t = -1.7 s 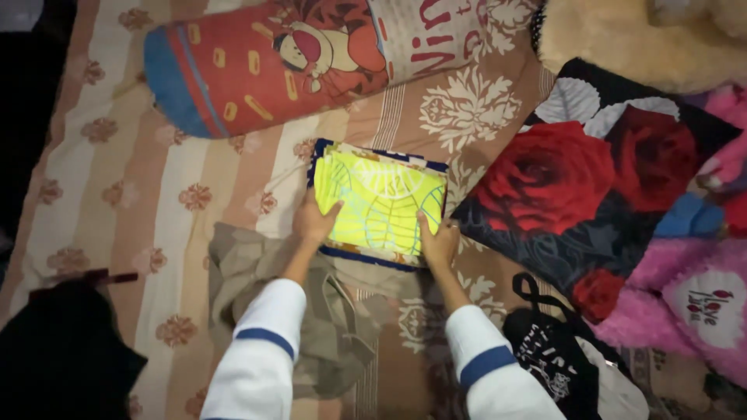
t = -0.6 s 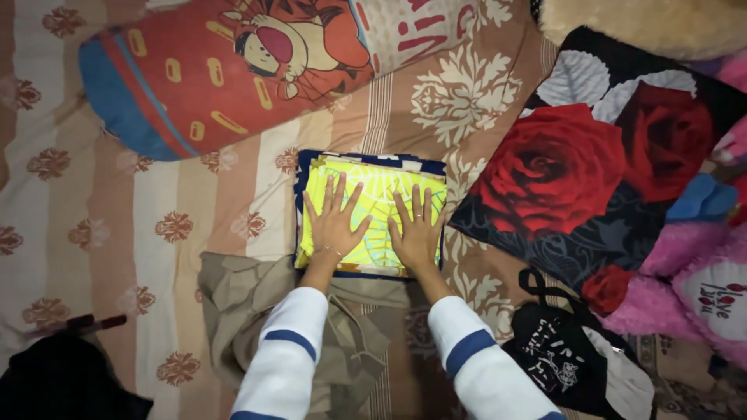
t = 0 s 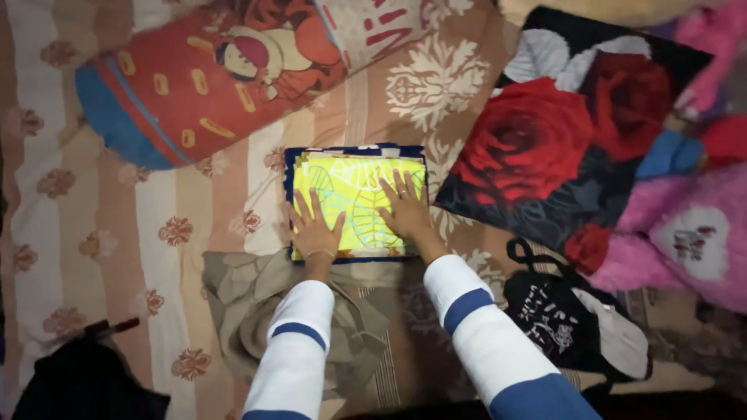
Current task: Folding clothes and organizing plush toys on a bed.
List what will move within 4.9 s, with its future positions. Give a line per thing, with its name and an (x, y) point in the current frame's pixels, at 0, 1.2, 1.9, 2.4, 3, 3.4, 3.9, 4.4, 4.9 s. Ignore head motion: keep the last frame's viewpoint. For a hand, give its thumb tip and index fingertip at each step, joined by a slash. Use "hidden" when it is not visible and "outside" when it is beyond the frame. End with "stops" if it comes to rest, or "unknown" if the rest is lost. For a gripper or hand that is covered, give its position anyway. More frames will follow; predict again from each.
large pink teddy bear: (689, 233) (689, 233) (703, 198) (598, 165) (219, 268) (209, 234) (152, 224) stops
small black cloth: hidden (742, 289) (742, 289) (742, 289) (742, 289) (742, 289) (742, 289) (726, 251) (688, 232)
left hand: (344, 210)/(309, 186) (571, 299)/(577, 253) (642, 297)/(646, 249) (558, 298)/(503, 228) outside (293, 341)/(235, 330) (514, 283)/(495, 241) (670, 305)/(675, 258) (649, 290)/(650, 251)
right hand: (376, 208)/(381, 177) (637, 282)/(684, 269) outside outside outside/(288, 416) (337, 349)/(331, 300) (531, 262)/(556, 228) (713, 285)/outside (695, 267)/(709, 258)

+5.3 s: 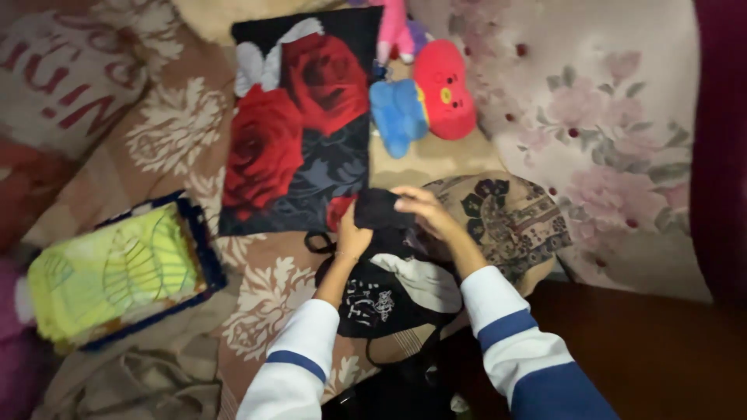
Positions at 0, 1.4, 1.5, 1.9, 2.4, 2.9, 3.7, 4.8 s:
small black cloth: (383, 212) outside outside outside outside outside outside hidden
left hand: (373, 214)/(365, 198) outside outside outside outside outside outside (325, 288)/(307, 266)
right hand: (399, 206)/(388, 195) outside outside outside outside outside outside (368, 265)/(376, 241)

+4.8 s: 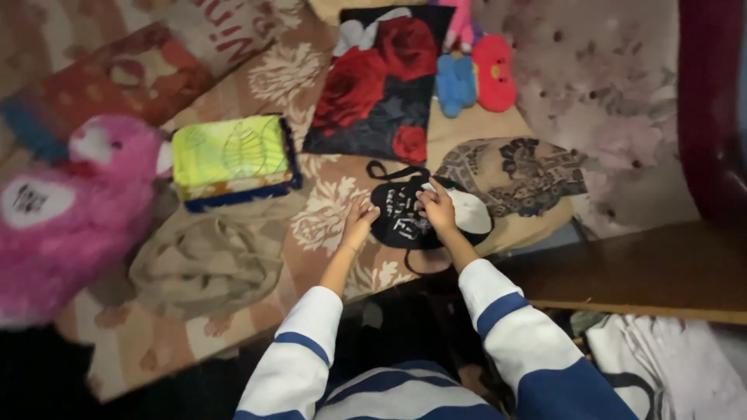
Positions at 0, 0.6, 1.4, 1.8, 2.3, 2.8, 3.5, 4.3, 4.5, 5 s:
red and blue heart-headed plush: (476, 79) (476, 79) (490, 93) (496, 101) outside stops
pink and purple unicorn plush: (461, 23) (461, 23) (461, 23) (461, 23) (461, 23) (461, 23) (442, 3) (302, 81) stops
black pillow with red roses: (376, 84) (376, 84) (376, 84) (376, 84) (376, 84) (376, 84) (376, 84) (415, 59) (416, 48) (412, 45)
left hand: (378, 208)/(364, 191) (422, 139)/(412, 119) (454, 109)/(444, 77) (426, 102)/(417, 88) (446, 84)/(432, 52) (464, 69)/(460, 30) (428, 98)/(410, 75) (447, 92)/(450, 63) (435, 76)/(432, 40) (413, 59)/(403, 35)
right hand: (418, 193)/(428, 177) (447, 136)/(463, 125) (454, 109)/(489, 89) (483, 102)/(500, 98) (454, 32)/(466, 17) (503, 38)/(524, 18) (416, 50)/(432, 27) (475, 67)/(488, 51) (469, 51)/(487, 26) (468, 49)/(471, 27)

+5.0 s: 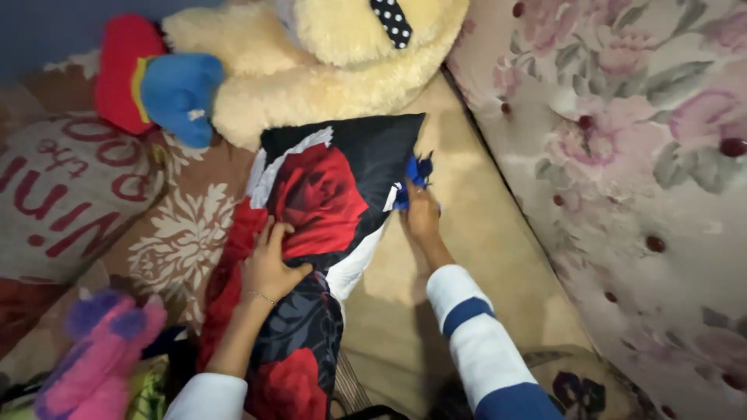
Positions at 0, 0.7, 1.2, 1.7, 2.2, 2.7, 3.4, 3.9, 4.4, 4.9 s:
black pillow with red roses: (303, 257) (288, 243) (252, 224) (261, 227) (270, 245) (282, 238) (326, 241) (456, 183) (457, 156) (457, 156)
blue cloth: (412, 181) (387, 268) (356, 227) (418, 174) (349, 293) (490, 235) (318, 370) stops
left hand: (308, 269)/(289, 230) (303, 253)/(290, 231) (204, 229)/(178, 215) (213, 231)/(189, 212) (260, 247)/(241, 230) (271, 260)/(255, 254) (328, 252)/(313, 255) (490, 203)/(478, 213) (464, 268)/(473, 221) (355, 282)/(345, 232)
right hand: (405, 206)/(408, 176) (385, 245)/(373, 222) (334, 257)/(336, 227) (447, 183)/(460, 152) (346, 304)/(336, 278) (476, 274)/(483, 244) (367, 350)/(363, 325) (554, 300)/(553, 284) (500, 267)/(545, 243) (442, 253)/(480, 211)

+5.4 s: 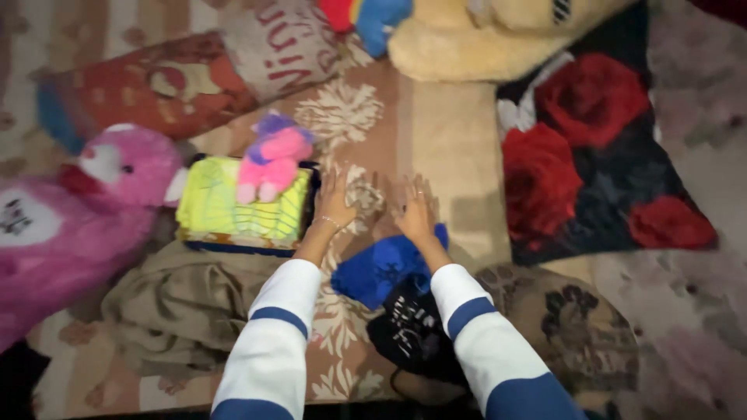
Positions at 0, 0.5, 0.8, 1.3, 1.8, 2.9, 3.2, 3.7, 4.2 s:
orange Tigger bolster pillow: (193, 82) (193, 82) (193, 82) (209, 84) (212, 81) (445, 165) (455, 176) (470, 170) (488, 148)
left hand: (362, 203)/(346, 161) (272, 176)/(236, 148) (242, 160)/(206, 131) (249, 160)/(215, 131) (257, 159)/(227, 144) (404, 149)/(377, 128) (466, 210)/(446, 167) (465, 223)/(451, 176) (477, 233)/(477, 185)
right hand: (392, 211)/(405, 173) (292, 167)/(287, 127) (266, 150)/(253, 111) (205, 80)/(208, 50) (212, 96)/(240, 87) (439, 95)/(454, 117) (459, 199)/(484, 167) (466, 182)/(498, 157) (519, 204)/(544, 187)

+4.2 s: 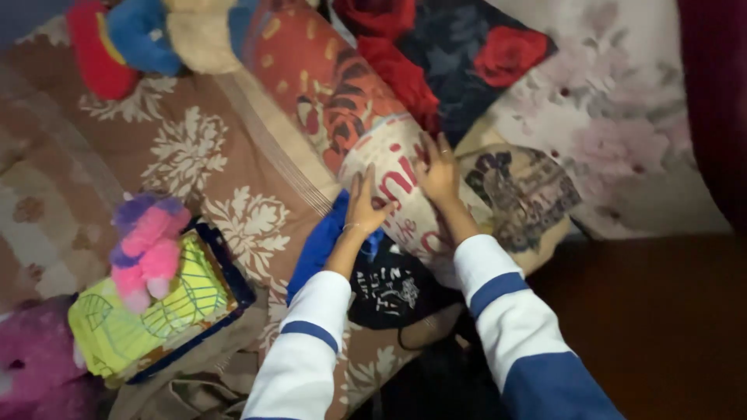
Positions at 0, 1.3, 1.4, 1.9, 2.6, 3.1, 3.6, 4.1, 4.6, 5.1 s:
large pink teddy bear: (41, 367) (41, 367) (41, 367) (41, 367) (41, 367) (41, 367) (41, 367) (41, 367) outside outside
orange Tigger bolster pillow: (356, 128) (363, 127) (363, 126) (370, 154) stops
round beige patterned cushion: (514, 201) (564, 160) (579, 153) (580, 164) (536, 187) (530, 215) stops
left hand: (396, 206)/(369, 163) (462, 217)/(451, 173) (469, 204)/(452, 173) (523, 151)/(504, 131) (491, 195)/(476, 177) (455, 197)/(438, 165) (266, 255)/(224, 246) (153, 351)/(93, 366) outside outside
right hand: (414, 158)/(425, 130) (584, 172)/(574, 168) (600, 160)/(587, 152) (585, 214)/(577, 194) (498, 182)/(515, 144) (471, 181)/(489, 160) (280, 247)/(275, 211) (187, 354)/(165, 319) outside outside/(101, 417)

